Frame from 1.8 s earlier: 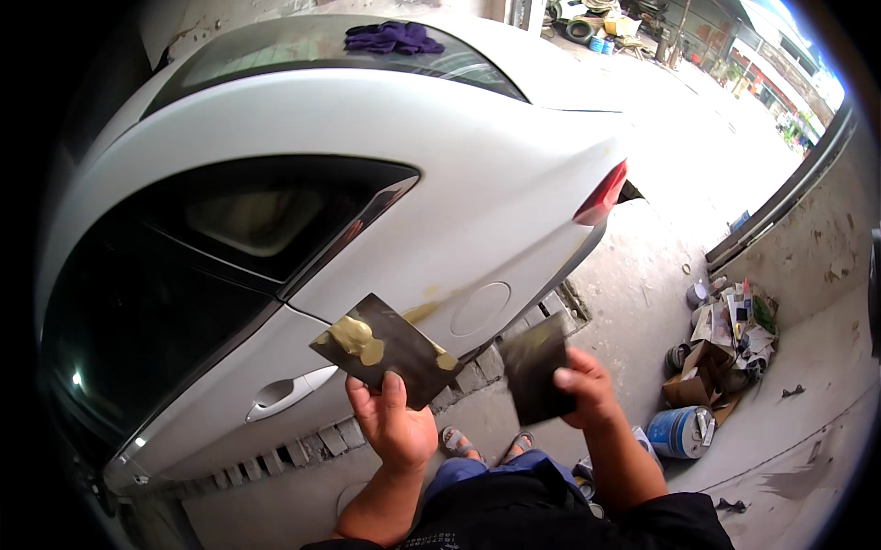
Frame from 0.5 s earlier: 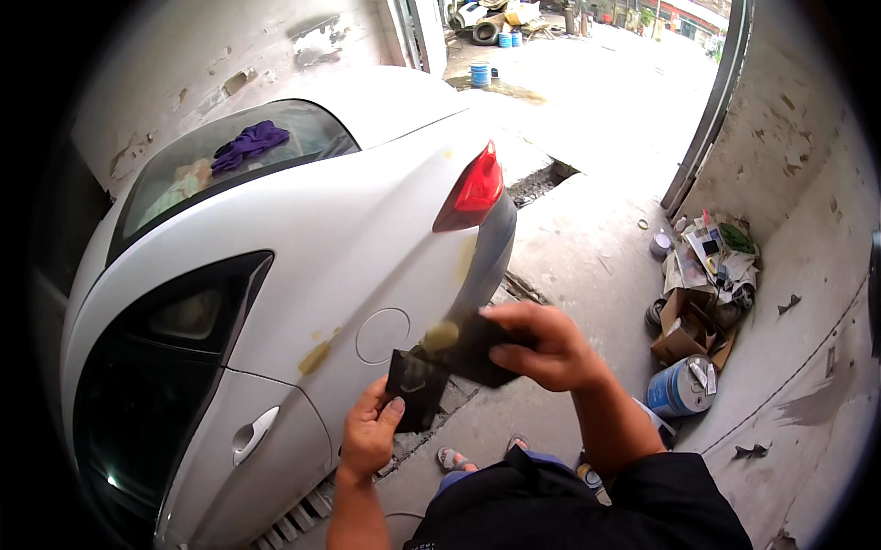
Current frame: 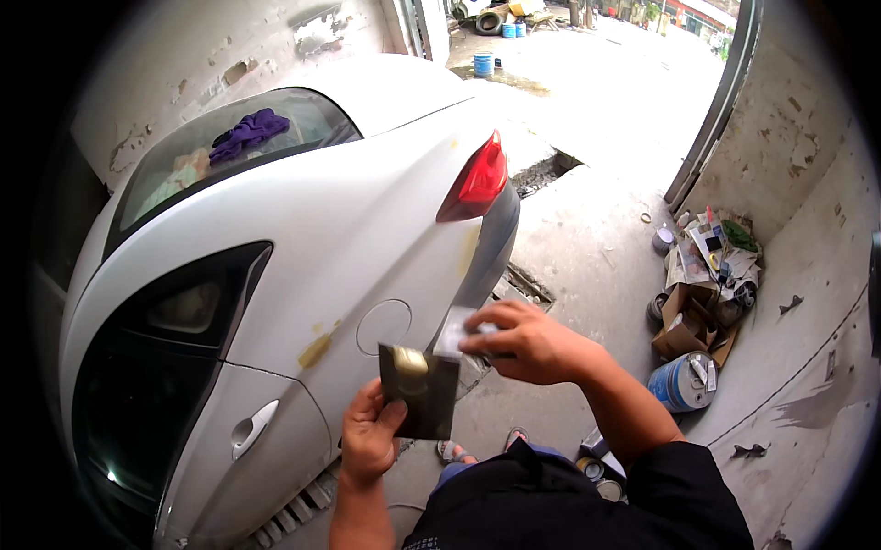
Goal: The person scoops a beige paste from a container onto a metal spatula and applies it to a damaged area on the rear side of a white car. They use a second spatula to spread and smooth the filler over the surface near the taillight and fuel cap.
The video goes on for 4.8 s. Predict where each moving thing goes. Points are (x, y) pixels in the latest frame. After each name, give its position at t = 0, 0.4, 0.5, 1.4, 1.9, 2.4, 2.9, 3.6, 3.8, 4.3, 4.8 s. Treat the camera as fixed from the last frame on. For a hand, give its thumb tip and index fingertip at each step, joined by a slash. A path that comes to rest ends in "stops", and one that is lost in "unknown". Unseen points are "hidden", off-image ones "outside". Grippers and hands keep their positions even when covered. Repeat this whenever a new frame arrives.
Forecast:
wide metal spatula with beige filler blob: (420, 390) (420, 373) (420, 371) (368, 269) (439, 344) (394, 278) (378, 205) stops
small metal spreader: (465, 337) (458, 327) (460, 335) (510, 317) (514, 277) (495, 275) (478, 251) (468, 249) (469, 242) (465, 247) (462, 248)
left hand: (401, 405)/(400, 375) (413, 386)/(408, 357) (413, 385)/(407, 356) (358, 275)/(360, 263) (433, 345)/(431, 338) (393, 279)/(388, 268) (373, 208)/(382, 201) (379, 213)/(390, 200) stops
right hand: (499, 361)/(465, 343) (472, 367)/(451, 344) (472, 369)/(451, 348) (514, 312)/(500, 303) (513, 287)/(510, 273) (501, 281)/(489, 276) (475, 272)/(479, 247) (467, 271)/(468, 245) (466, 266)/(470, 241) (462, 271)/(465, 245) (462, 273)/(463, 246)

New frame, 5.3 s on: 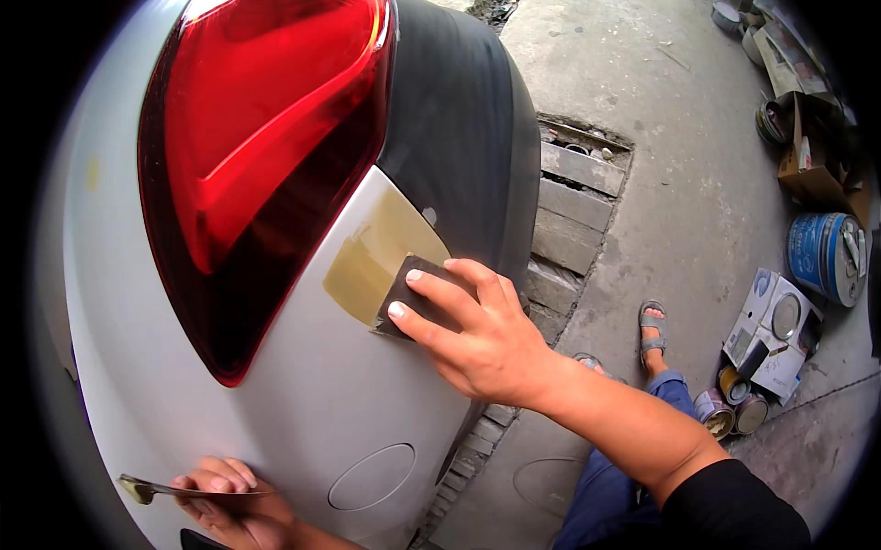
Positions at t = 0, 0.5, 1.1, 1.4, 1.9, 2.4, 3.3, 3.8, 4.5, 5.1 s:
wide metal spatula with beige filler blob: (190, 494) (302, 494) (364, 467) (372, 463) (373, 486) (377, 475) (383, 475) (382, 477) (379, 476) (386, 453)
small metal spreader: (418, 301) (444, 317) (467, 342) (476, 431) (375, 265) (439, 330) (443, 312) (453, 295) (449, 334) (478, 413)
left hand: (205, 508)/(187, 470) (305, 503)/(291, 474) (360, 489)/(344, 461) (374, 487)/(361, 460) (375, 506)/(356, 479) (379, 495)/(362, 469) (382, 496)/(366, 469) (382, 499)/(367, 474) (382, 496)/(366, 469) (391, 487)/(368, 457)
right hand: (448, 342)/(403, 314) (462, 351)/(428, 331) (485, 382)/(457, 352) (506, 470)/(464, 450) (411, 330)/(359, 276) (458, 370)/(418, 341) (465, 350)/(426, 319) (478, 345)/(438, 307) (460, 367)/(431, 342) (501, 456)/(475, 426)

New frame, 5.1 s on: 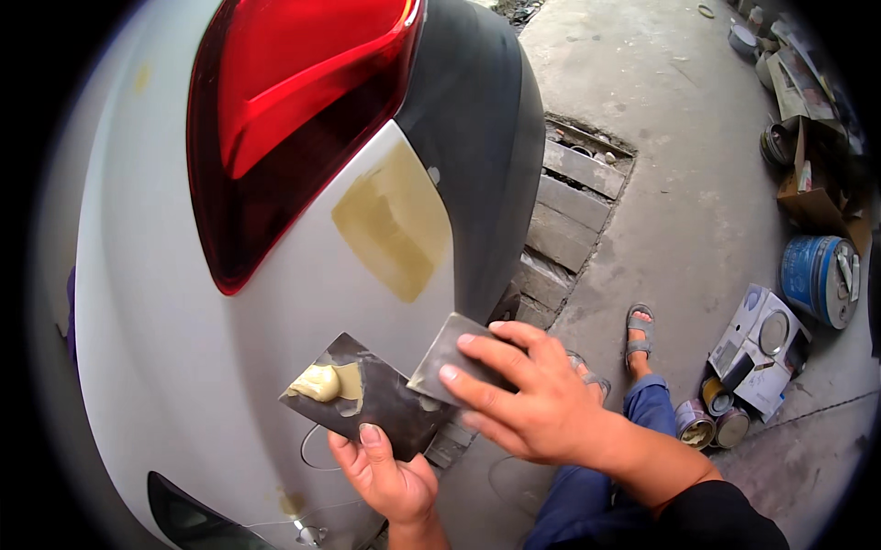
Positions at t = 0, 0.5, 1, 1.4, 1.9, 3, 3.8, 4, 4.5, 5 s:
wide metal spatula with beige filler blob: (366, 396) (381, 383) (352, 392) (374, 403) (380, 399) (392, 410) (397, 414) (398, 414) (394, 421) (402, 419)
small metal spreader: (461, 363) (440, 349) (456, 250) (409, 177) (408, 178) (448, 270) (434, 267) (445, 280) (395, 204) (424, 250)
left hand: (366, 432)/(348, 398) (396, 421)/(370, 385) (378, 432)/(351, 403) (393, 437)/(365, 408) (396, 434)/(372, 407) (405, 442)/(381, 414) (406, 445)/(379, 417) (409, 445)/(381, 415) (407, 453)/(378, 422) (413, 451)/(387, 423)
right hand: (480, 414)/(457, 373) (466, 403)/(437, 365) (472, 312)/(450, 266) (428, 227)/(403, 182) (422, 230)/(399, 186) (455, 304)/(432, 271) (444, 305)/(416, 278) (452, 315)/(427, 290) (419, 255)/(390, 215) (444, 293)/(414, 254)

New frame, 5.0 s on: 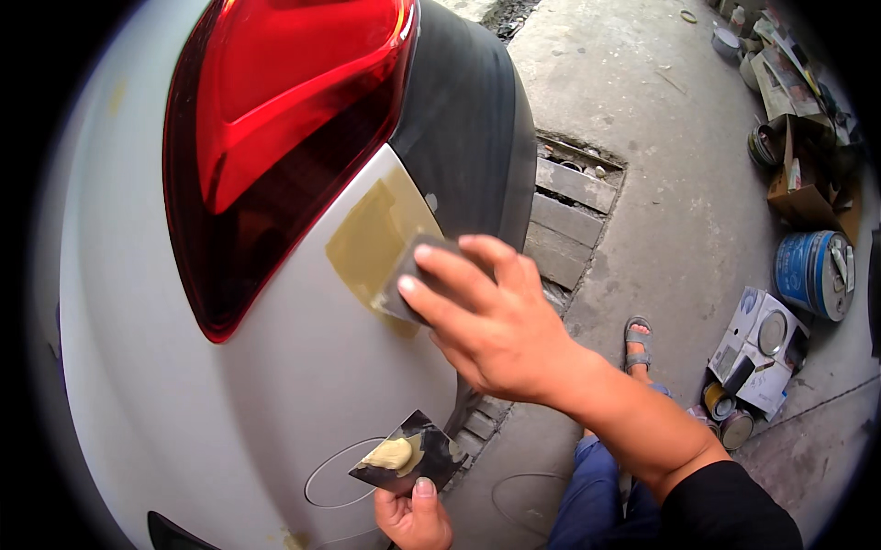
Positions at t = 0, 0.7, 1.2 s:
small metal spreader: (427, 282) (450, 316) (439, 259)
right hand: (449, 326)/(417, 287) (458, 349)/(435, 321) (458, 310)/(433, 269)

